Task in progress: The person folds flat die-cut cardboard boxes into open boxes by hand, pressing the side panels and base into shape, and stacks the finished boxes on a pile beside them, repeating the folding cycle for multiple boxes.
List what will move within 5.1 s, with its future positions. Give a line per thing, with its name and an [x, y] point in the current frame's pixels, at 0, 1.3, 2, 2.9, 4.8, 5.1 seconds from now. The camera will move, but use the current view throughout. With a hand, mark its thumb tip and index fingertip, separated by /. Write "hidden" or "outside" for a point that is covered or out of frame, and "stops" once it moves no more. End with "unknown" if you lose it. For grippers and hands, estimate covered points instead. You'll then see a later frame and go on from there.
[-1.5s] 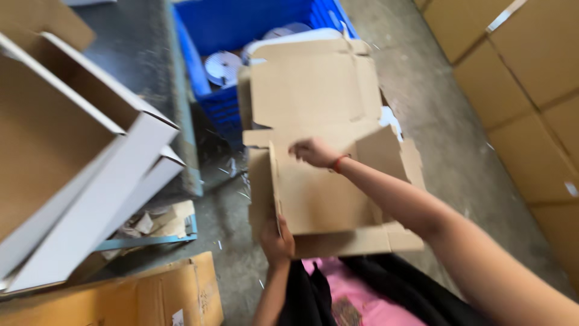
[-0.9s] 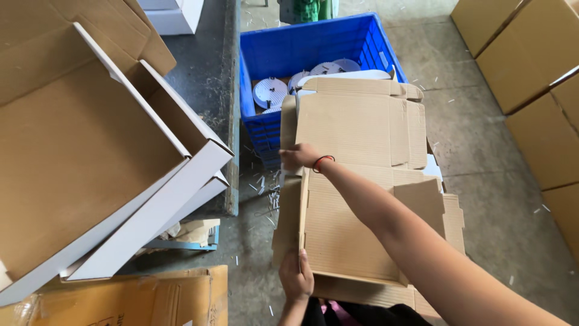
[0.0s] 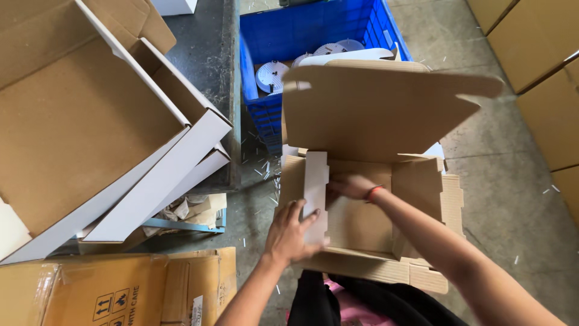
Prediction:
white and brown die-cut cardboard box: [362, 172] [354, 185] [343, 183] [361, 175] [129, 118] [129, 118]
bundle of flat cardboard blanks: hidden hidden hidden hidden [478, 183] [413, 200]
left hand: [319, 235]/[314, 209] [372, 266]/[357, 256] [393, 262]/[375, 245] [362, 242]/[364, 239] [325, 162]/[325, 148] [302, 225]/[303, 216]
right hand: [329, 185]/[329, 185] [388, 187]/[394, 186] [402, 160]/[381, 155] [446, 127]/[435, 135] outside [536, 128]/[547, 98]

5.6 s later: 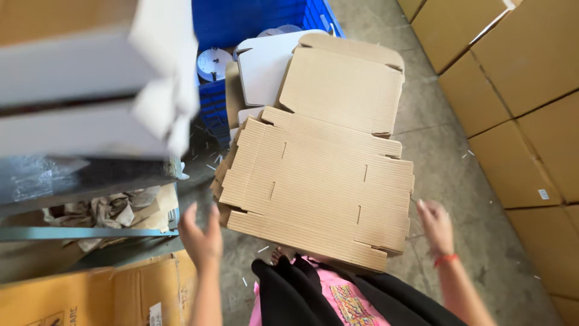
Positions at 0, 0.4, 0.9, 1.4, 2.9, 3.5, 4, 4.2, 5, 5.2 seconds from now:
white and brown die-cut cardboard box: [321, 163] [316, 146] [321, 158] [320, 150] [333, 149] [334, 147] [336, 148] [336, 142] [332, 144] [324, 150]
left hand: [216, 209]/[193, 204] [248, 189]/[239, 190] [229, 214]/[225, 196] [325, 207]/[321, 182] [278, 213]/[273, 197] [281, 204]/[275, 182] [286, 157]/[273, 145] [280, 126]/[277, 122] [364, 240]/[337, 226] [354, 241]/[330, 227]
right hand: [414, 200]/[417, 202] [398, 186]/[402, 180] [435, 209]/[430, 186] [332, 212]/[339, 187] [250, 98]/[258, 105] [277, 163]/[280, 152] [346, 152]/[348, 152] [353, 160]/[355, 160] [375, 144]/[381, 141] [364, 163]/[371, 151]

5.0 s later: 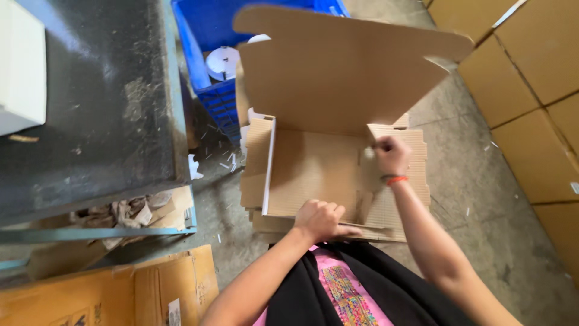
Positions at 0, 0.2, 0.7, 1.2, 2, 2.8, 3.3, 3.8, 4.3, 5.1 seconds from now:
white and brown die-cut cardboard box: [326, 145] [318, 151] [309, 148] [313, 142] outside outside stops
white and brown die-cut cardboard box: hidden hidden hidden hidden [333, 143] [333, 145] [329, 153] [324, 147] [323, 143] [323, 159]
left hand: [358, 232]/[334, 219] [350, 233]/[329, 220] [363, 228]/[345, 221] [370, 217]/[343, 186] [293, 163]/[267, 147] [264, 187]/[240, 169] [230, 199]/[234, 192] [333, 196]/[330, 174] [285, 193]/[283, 180] [273, 220]/[269, 211]
right hand: [372, 142]/[378, 139] [361, 161]/[367, 149] [381, 130]/[366, 123] [338, 144]/[352, 129] [306, 17]/[314, 12] [403, 191]/[433, 176] [438, 200]/[439, 183] [337, 198]/[339, 180] [334, 223]/[336, 209] [265, 116]/[273, 119]

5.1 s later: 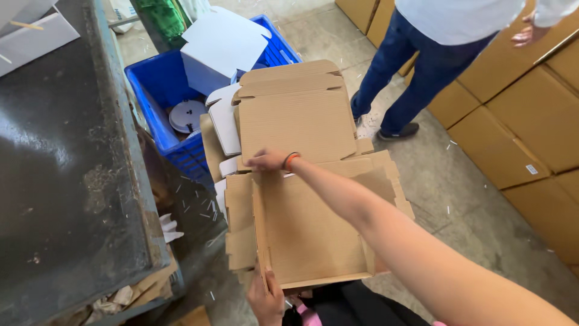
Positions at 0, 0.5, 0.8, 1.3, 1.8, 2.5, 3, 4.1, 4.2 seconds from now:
white and brown die-cut cardboard box: [308, 195] [301, 201] [285, 193] [295, 187] [297, 190] [313, 193] [319, 207] [315, 194] [320, 198]
left hand: [269, 269]/[263, 259] [256, 263]/[250, 248] [261, 266]/[260, 248] [246, 188]/[232, 189] [247, 214]/[243, 208] [252, 231]/[249, 221] [347, 285]/[333, 256] [335, 274]/[312, 259] [338, 274]/[315, 258]
right hand: [242, 163]/[250, 162] [255, 213]/[259, 210] [251, 215]/[252, 213] [299, 206]/[303, 203] [299, 206]/[304, 205] [312, 195]/[315, 196] [353, 174]/[367, 158] [307, 175]/[301, 167] [300, 182]/[302, 167]

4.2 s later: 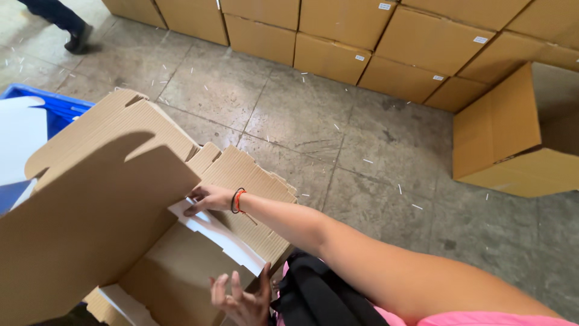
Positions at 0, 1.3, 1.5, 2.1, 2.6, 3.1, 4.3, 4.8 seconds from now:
white and brown die-cut cardboard box: [149, 249] outside stops
white and brown die-cut cardboard box: hidden [200, 206] [195, 205] [202, 221] [191, 216] [194, 217] [205, 225] [205, 219]
left hand: [268, 263]/[235, 272] [168, 300]/[135, 318] [163, 307]/[142, 325] outside [240, 250]/[217, 242] [196, 292]/[197, 278] [214, 318]/[203, 313] [215, 309]/[193, 301]
right hand: [184, 216]/[179, 199] [158, 222]/[156, 217] [246, 172]/[249, 149] [311, 158]/[292, 145] [244, 244]/[225, 229] [272, 271]/[255, 260] [119, 241]/[132, 240] [180, 276]/[179, 268]

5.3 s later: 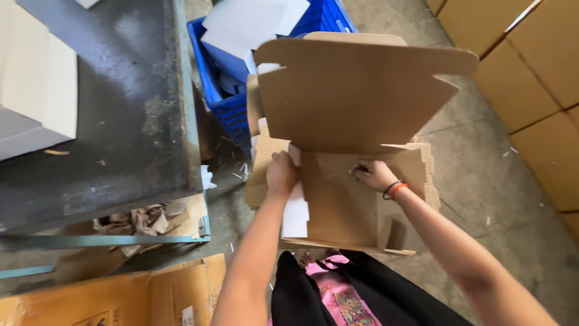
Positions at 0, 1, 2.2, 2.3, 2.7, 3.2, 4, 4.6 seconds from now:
white and brown die-cut cardboard box: [344, 168] [335, 163] [318, 160] [316, 162] [317, 167] [267, 92] [125, 51] [125, 51]
white and brown die-cut cardboard box: hidden hidden hidden hidden hidden [341, 172] [342, 157] [355, 153]
left hand: [299, 166]/[286, 160] [275, 189]/[273, 178] [371, 240]/[351, 221] [370, 239]/[352, 214] [374, 240]/[361, 215] [291, 151]/[288, 134] [263, 163]/[244, 150] [254, 205]/[252, 187]
right hand: [352, 170]/[351, 170] [394, 159]/[404, 159] [374, 139]/[362, 133] [357, 142]/[351, 135] [354, 161]/[362, 149] [365, 124]/[365, 116] [402, 218]/[431, 210] [449, 223]/[453, 206]

